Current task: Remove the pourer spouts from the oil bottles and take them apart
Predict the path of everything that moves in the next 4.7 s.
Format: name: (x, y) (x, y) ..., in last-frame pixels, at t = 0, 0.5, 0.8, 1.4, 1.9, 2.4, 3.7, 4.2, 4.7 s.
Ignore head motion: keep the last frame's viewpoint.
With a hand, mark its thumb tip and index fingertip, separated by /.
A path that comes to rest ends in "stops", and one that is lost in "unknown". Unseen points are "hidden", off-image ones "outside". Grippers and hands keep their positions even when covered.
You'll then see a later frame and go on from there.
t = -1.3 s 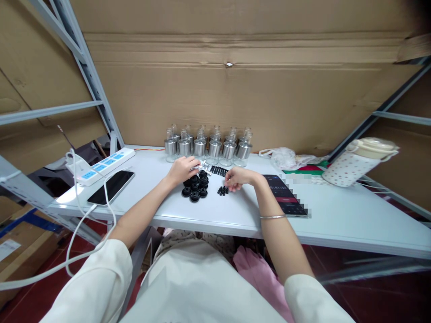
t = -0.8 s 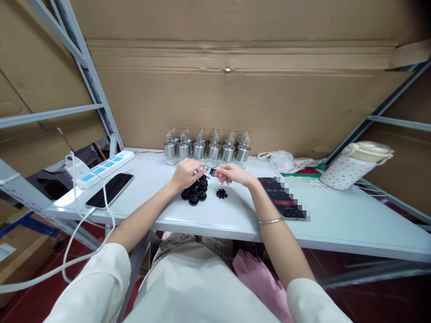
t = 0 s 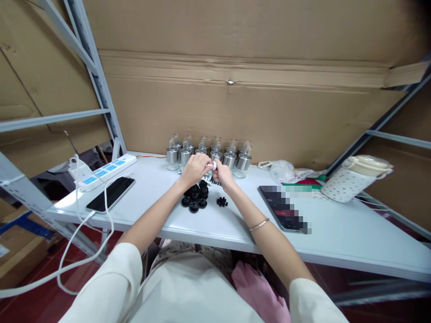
silver and white pourer spout: (213, 165) (208, 167) (206, 166) (201, 164) (200, 165) (199, 165) (190, 156) (192, 165) (192, 168)
black plastic pourer collar: hidden (205, 166) (210, 166) (205, 164) (205, 166) (205, 166) (217, 162) stops
left hand: (213, 167)/(210, 164) (207, 165)/(203, 172) (206, 159)/(198, 170) (203, 157)/(193, 169) (202, 157)/(192, 170) (201, 156)/(191, 169) (185, 155)/(186, 162) (190, 166)/(191, 165) (191, 168)/(191, 168)
right hand: (213, 156)/(219, 169) (211, 158)/(216, 174) (212, 162)/(215, 175) (204, 168)/(203, 167) (206, 169)/(203, 166) (207, 170)/(203, 168) (218, 164)/(218, 160) (215, 166)/(214, 164) (214, 167)/(213, 164)

